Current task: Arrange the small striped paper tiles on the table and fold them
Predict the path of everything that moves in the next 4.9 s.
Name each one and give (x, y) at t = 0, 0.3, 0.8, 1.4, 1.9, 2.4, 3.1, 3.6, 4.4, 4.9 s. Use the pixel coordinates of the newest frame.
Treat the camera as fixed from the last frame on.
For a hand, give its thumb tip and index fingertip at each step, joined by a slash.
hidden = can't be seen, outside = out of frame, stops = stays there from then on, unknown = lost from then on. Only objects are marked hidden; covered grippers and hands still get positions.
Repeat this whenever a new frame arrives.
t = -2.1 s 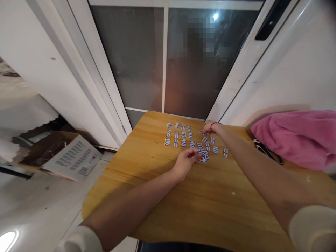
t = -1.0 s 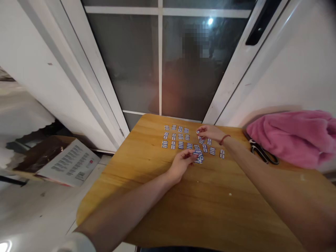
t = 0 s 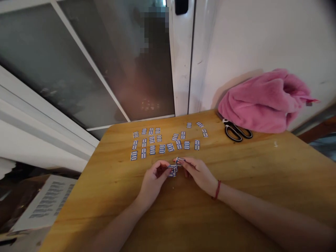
left hand: (172, 168)/(170, 168) (171, 168)/(169, 169) (172, 171)/(170, 169) (173, 174)/(174, 170) (174, 175)/(175, 175) stops
right hand: (180, 161)/(177, 167) (176, 169)/(176, 177) (178, 173)/(172, 175) (178, 173)/(175, 174) (179, 175)/(176, 175) stops

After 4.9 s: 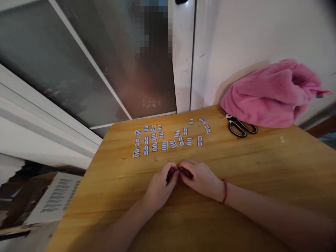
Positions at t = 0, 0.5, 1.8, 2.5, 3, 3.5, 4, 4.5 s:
stack of striped paper tiles: (179, 169) (179, 168) (187, 149) (215, 118) stops
striped paper tile: (181, 141) (181, 141) (181, 141) (181, 141) (181, 141) (182, 140) (188, 124) (188, 126)
left hand: (178, 171)/(178, 173) (178, 171)/(179, 172) (173, 164)/(173, 160) (175, 166)/(177, 165) stops
right hand: (182, 173)/(180, 173) (183, 173)/(181, 173) (194, 147)/(192, 148) (212, 115)/(213, 111) (181, 145)/(181, 136) (182, 145)/(182, 139) (188, 128)/(190, 125) (188, 130)/(188, 124)

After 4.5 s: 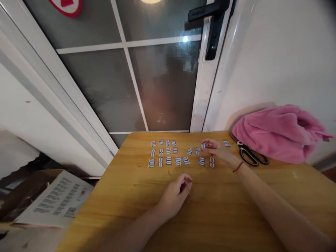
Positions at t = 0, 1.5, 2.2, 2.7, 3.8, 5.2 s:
striped paper tile: (204, 146) (186, 175) (185, 177) (184, 178) (186, 176) (187, 171)
striped paper tile: (198, 150) (198, 151) (184, 170) (182, 170) (184, 169) hidden
left hand: (191, 183)/(192, 183) (188, 174)/(184, 176) (185, 173)/(183, 172) (185, 173)/(183, 173) (186, 173)/(184, 173) (164, 165)/(163, 165)
right hand: (203, 150)/(202, 144) (197, 152)/(198, 150) (185, 173)/(185, 170) (184, 177)/(180, 164) (185, 170)/(185, 166) (184, 169)/(188, 172)

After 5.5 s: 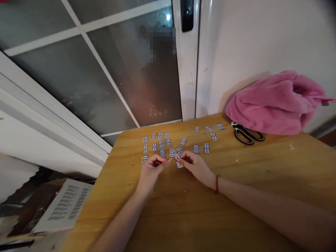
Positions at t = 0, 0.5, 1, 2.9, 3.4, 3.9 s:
striped paper tile: (145, 149) (145, 149) (145, 149) (145, 149) (145, 148) (144, 141)
left hand: (169, 162)/(165, 163) (175, 164)/(173, 173) (168, 159)/(163, 163) (147, 150)/(144, 150) (146, 153)/(145, 148) (147, 146)/(144, 142)

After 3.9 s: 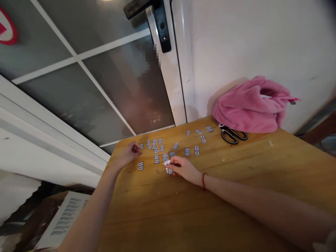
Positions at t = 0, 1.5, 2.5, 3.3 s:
left hand: (142, 152)/(140, 149) (167, 165)/(161, 169) (165, 173)/(167, 172) (166, 176)/(168, 173)
right hand: (167, 166)/(171, 167) (167, 165)/(171, 166) (170, 170)/(171, 173) (173, 173)/(170, 173)

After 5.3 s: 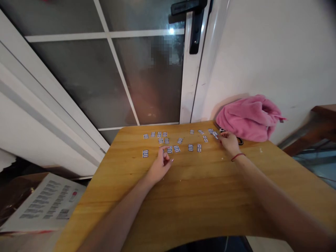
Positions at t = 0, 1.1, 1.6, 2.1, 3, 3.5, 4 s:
left hand: (173, 160)/(171, 149) (172, 166)/(176, 154) (172, 167)/(177, 155) stops
right hand: (216, 135)/(217, 135) (212, 130)/(213, 128) (214, 126)/(215, 125) (214, 137)/(217, 139) (213, 139)/(218, 140) (210, 137)/(211, 135) (211, 139)/(213, 136)

